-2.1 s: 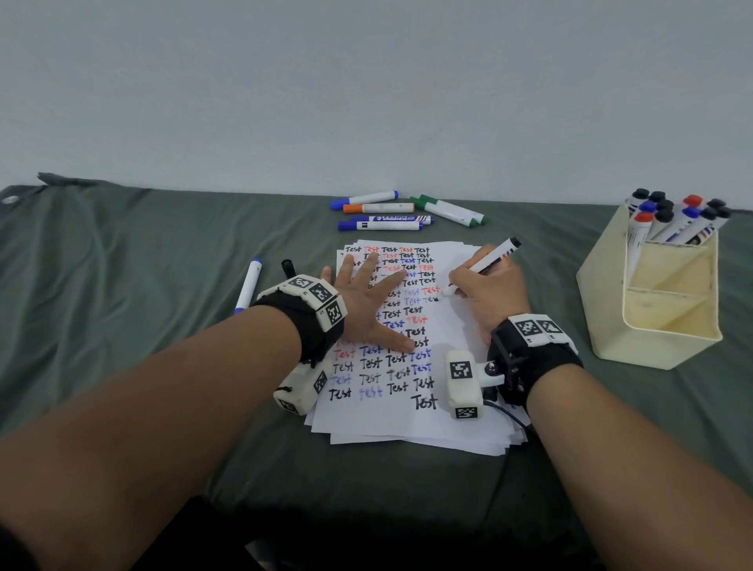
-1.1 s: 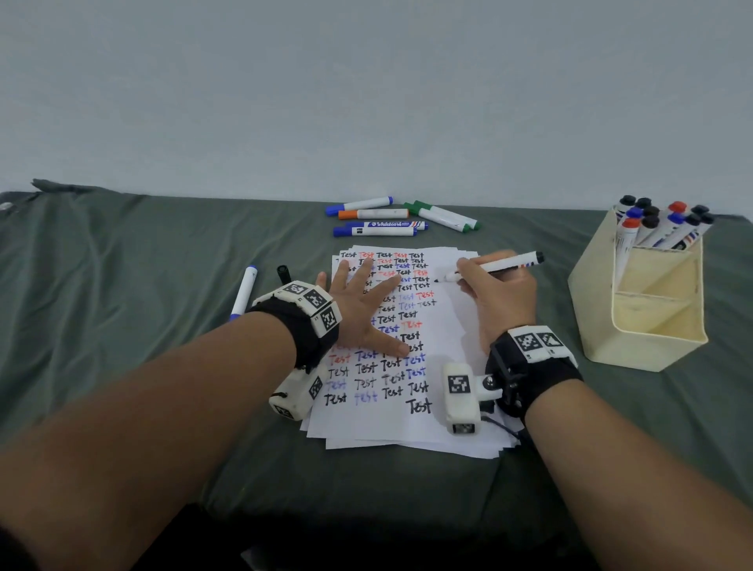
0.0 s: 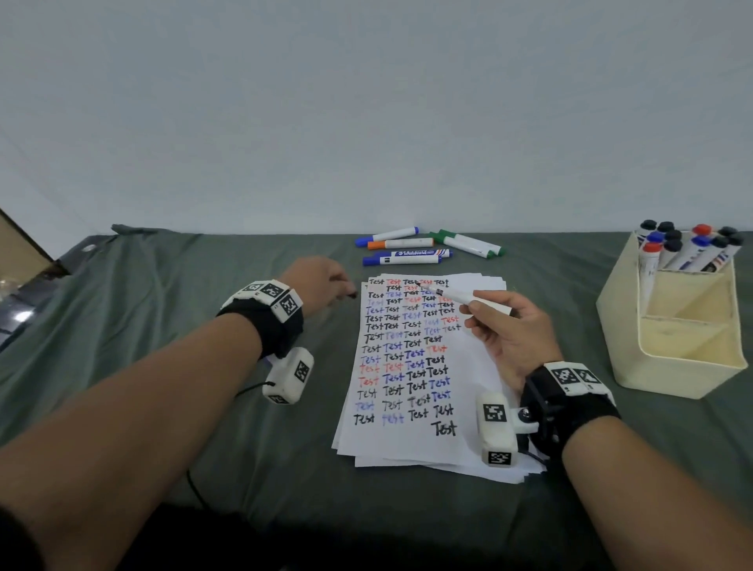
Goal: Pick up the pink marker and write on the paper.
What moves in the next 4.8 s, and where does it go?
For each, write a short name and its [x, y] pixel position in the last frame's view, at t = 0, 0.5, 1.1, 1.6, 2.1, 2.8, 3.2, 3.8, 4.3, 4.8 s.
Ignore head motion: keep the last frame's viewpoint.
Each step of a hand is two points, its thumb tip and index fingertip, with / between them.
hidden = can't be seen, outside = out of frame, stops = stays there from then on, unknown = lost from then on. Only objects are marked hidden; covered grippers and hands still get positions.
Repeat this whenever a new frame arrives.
white marker with black end: [473, 301] [468, 303] [469, 305] [474, 293] [533, 266] [669, 314] [663, 309] [654, 302] stops
black marker cap: [352, 293] [409, 284] [422, 297] [430, 282] [494, 297] hidden hidden hidden hidden hidden
left hand: [350, 286]/[347, 292] [399, 280]/[404, 285] [416, 286]/[417, 296] [423, 355]/[398, 293] [424, 338]/[400, 288] [445, 345]/[409, 294] [446, 344]/[407, 295] [446, 345]/[404, 295] [445, 256]/[430, 239] [455, 251]/[456, 239]
right hand: [471, 305]/[476, 296] [468, 308]/[472, 300] [467, 307]/[472, 302] [485, 299]/[500, 292] [543, 254]/[543, 245] [657, 303]/[663, 281] [583, 288]/[612, 227] [471, 317]/[488, 277] [466, 327]/[483, 288] [465, 328]/[482, 288]

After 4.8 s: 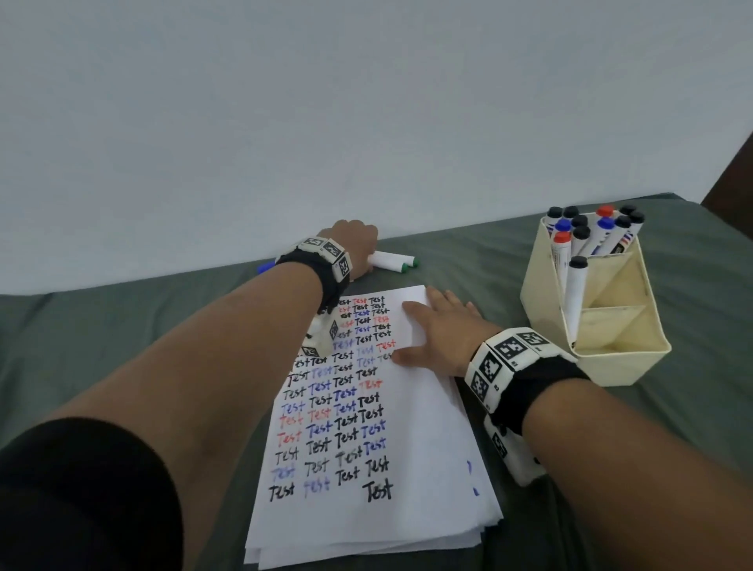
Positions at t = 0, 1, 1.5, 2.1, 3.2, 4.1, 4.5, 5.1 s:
white marker with green end: [381, 263] [399, 284] [382, 310] [386, 301] [404, 299] [421, 334] [419, 336] [427, 333]
left hand: [370, 263]/[369, 248] [389, 287]/[397, 274] [380, 317]/[364, 318] [241, 353]/[253, 334] [359, 414]/[334, 337] stops
right hand: [392, 353]/[405, 300] [402, 306]/[406, 273] [391, 323]/[398, 321] [396, 313]/[402, 305] [400, 302]/[387, 298] [391, 345]/[398, 345] [390, 344]/[396, 347] [399, 341]/[408, 345]

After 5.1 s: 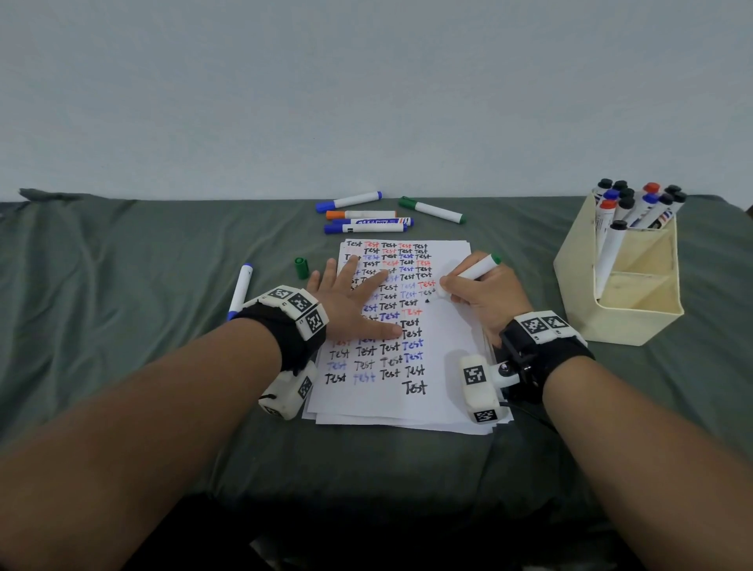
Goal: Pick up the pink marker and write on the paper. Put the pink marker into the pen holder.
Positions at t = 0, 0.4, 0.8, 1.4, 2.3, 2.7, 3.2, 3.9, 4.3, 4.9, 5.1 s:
white marker with green end: [471, 273] [475, 272] [477, 270] [483, 266] [456, 265] [453, 268] [443, 271] [226, 263] [224, 285] [239, 282] [234, 289]
green marker cap: [301, 267] [301, 267] [301, 267] [301, 267] [395, 256] [413, 263] [403, 269] hidden hidden hidden hidden
left hand: [403, 331]/[384, 270] [402, 331]/[384, 270] [402, 331]/[384, 270] [392, 314]/[377, 271] [391, 255]/[392, 254] [406, 258]/[411, 262] [396, 264]/[397, 269] [211, 276]/[196, 291] [239, 298]/[222, 303] [242, 308]/[232, 283] [240, 303]/[215, 314]
right hand: [443, 280]/[452, 282] [446, 278]/[453, 280] [449, 280]/[458, 281] [450, 270]/[460, 272] [452, 271]/[457, 263] [449, 272]/[453, 263] [434, 277]/[442, 265] [412, 287]/[417, 277] [420, 293]/[422, 281] [431, 302]/[435, 281] [432, 301]/[436, 281]

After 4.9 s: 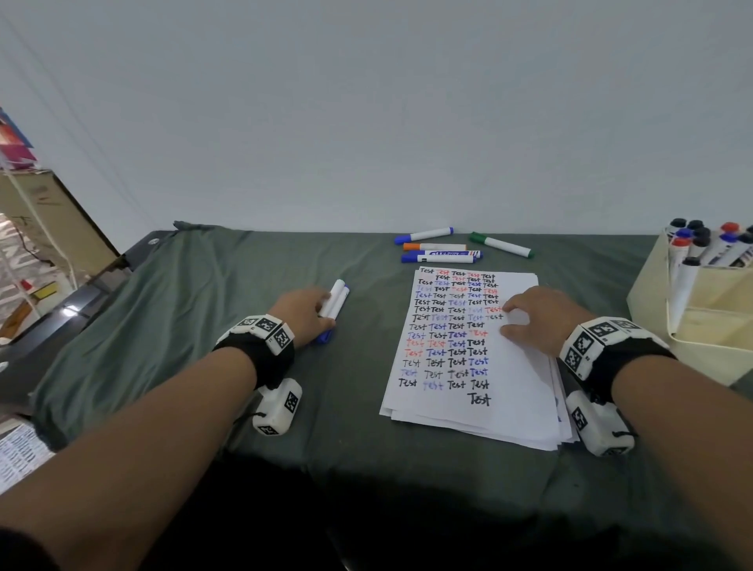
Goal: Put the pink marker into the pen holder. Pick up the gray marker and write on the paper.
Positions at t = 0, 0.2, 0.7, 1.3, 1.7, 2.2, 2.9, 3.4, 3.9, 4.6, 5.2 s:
blue whiteboard marker: [438, 259] [438, 259] [438, 259] [438, 259] [443, 267] [498, 273] [498, 285] [501, 283] [505, 254] [556, 268] [540, 295]
blue marker cap: [409, 258] [409, 258] [409, 258] [409, 258] hidden hidden hidden [391, 275] stops
left hand: [332, 320]/[324, 299] [331, 315]/[311, 323] [341, 298]/[328, 298] [429, 264]/[419, 257] [428, 268]/[423, 265] [471, 271]/[484, 267] [430, 279]/[424, 245] [383, 277]/[393, 275] [454, 314]/[446, 275] [473, 344]/[449, 291] [474, 342]/[448, 291]
right hand: [498, 326]/[502, 309] [499, 326]/[503, 309] [505, 322]/[511, 302] [501, 322]/[510, 296] [501, 318]/[511, 298] [517, 297]/[520, 266] [521, 295]/[526, 297] [519, 291]/[521, 289] [529, 280]/[507, 254] [573, 243]/[560, 258] [509, 301]/[523, 297]

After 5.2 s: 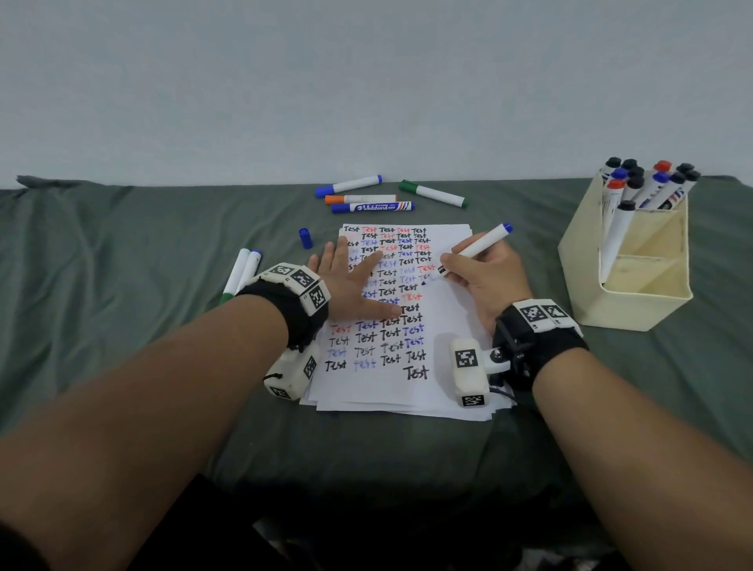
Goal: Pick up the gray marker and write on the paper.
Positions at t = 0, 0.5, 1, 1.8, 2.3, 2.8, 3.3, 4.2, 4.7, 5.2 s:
blue whiteboard marker: [474, 250] [475, 251] [474, 251] [472, 251] [479, 252] [484, 250] [489, 251] [490, 245] [462, 249] [457, 250]
blue marker cap: [306, 238] [306, 238] [306, 238] [306, 238] [306, 238] [306, 238] [306, 238] [306, 238] [313, 239] [368, 231]
left hand: [404, 309]/[377, 250] [404, 310]/[378, 250] [405, 309]/[379, 250] [404, 308]/[377, 251] [404, 309]/[378, 251] [404, 309]/[378, 251] [405, 309]/[379, 251] [398, 309]/[376, 253] [316, 245]/[324, 222] [361, 232]/[366, 232]
right hand: [441, 258]/[456, 253] [442, 259]/[454, 254] [441, 259]/[453, 255] [440, 259]/[451, 257] [448, 260]/[460, 256] [455, 259]/[467, 255] [460, 258]/[471, 255] [457, 244]/[467, 246] [462, 246]/[461, 239] [452, 248]/[457, 237]

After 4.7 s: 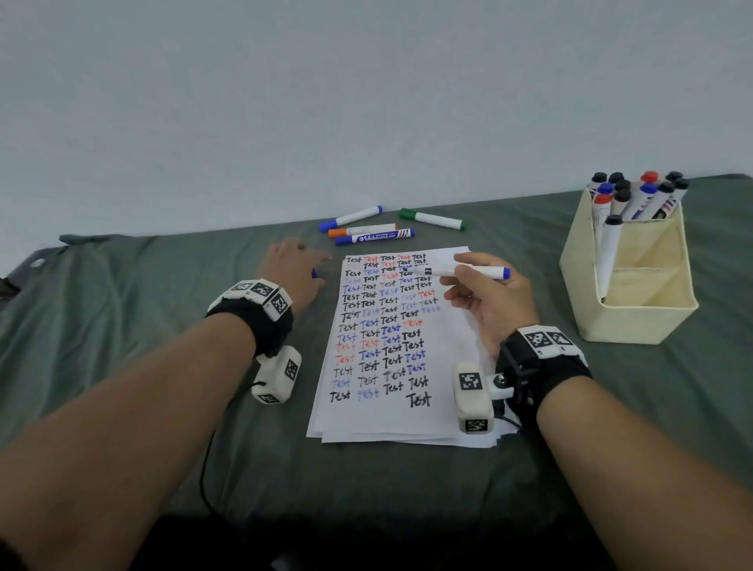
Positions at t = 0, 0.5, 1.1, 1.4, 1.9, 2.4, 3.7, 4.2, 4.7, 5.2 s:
blue whiteboard marker: [460, 272] [453, 274] [453, 274] [446, 277] [448, 268] [630, 125] [620, 234] stops
blue marker cap: [315, 273] [365, 263] [400, 267] [402, 275] [401, 280] [591, 182] hidden hidden hidden hidden
left hand: [321, 278]/[327, 255] [361, 263]/[366, 262] [393, 264]/[402, 268] [414, 297]/[400, 262] [397, 331]/[363, 275] [399, 332]/[365, 277] [399, 333]/[364, 277] [383, 280]/[349, 276] [359, 243]/[355, 229] [363, 238]/[358, 238]
right hand: [457, 271]/[456, 263] [445, 273]/[451, 262] [443, 275]/[451, 265] [445, 276]/[450, 271] [453, 267]/[480, 246] [640, 107]/outside [422, 290]/[435, 246] [422, 296]/[450, 256] [422, 293]/[448, 257] [426, 278]/[444, 232]

